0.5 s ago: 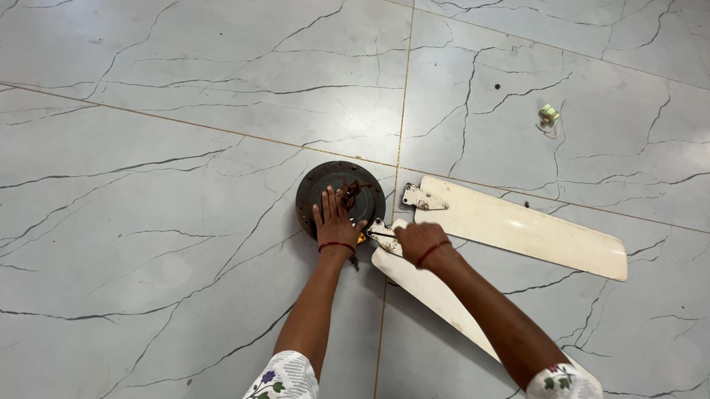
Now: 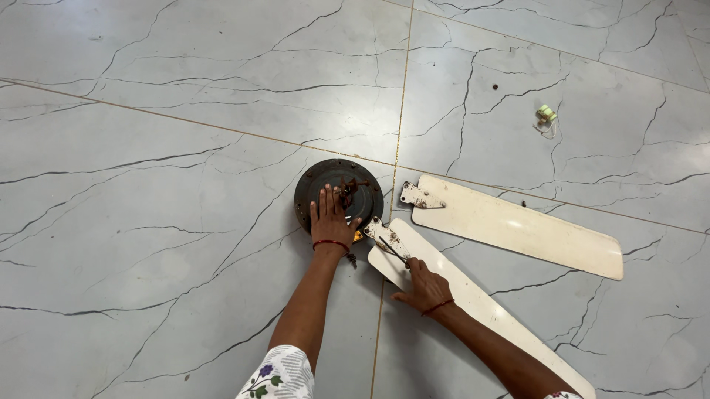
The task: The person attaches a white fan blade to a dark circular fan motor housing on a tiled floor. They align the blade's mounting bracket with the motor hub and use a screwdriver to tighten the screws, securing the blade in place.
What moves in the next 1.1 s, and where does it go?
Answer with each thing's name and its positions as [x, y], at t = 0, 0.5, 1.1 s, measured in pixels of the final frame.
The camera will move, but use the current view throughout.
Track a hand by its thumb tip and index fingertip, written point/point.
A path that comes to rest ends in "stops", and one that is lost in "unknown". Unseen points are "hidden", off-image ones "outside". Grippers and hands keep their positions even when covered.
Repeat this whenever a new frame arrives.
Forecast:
white fan blade: [480, 310] [495, 280] [474, 172]
screwdriver with teal handle: [404, 260] [413, 251] [422, 218]
left hand: [359, 217]/[334, 187] [355, 219]/[333, 190] [360, 231]/[335, 202]
right hand: [394, 297]/[410, 265] [422, 264]/[420, 253] [422, 234]/[421, 228]

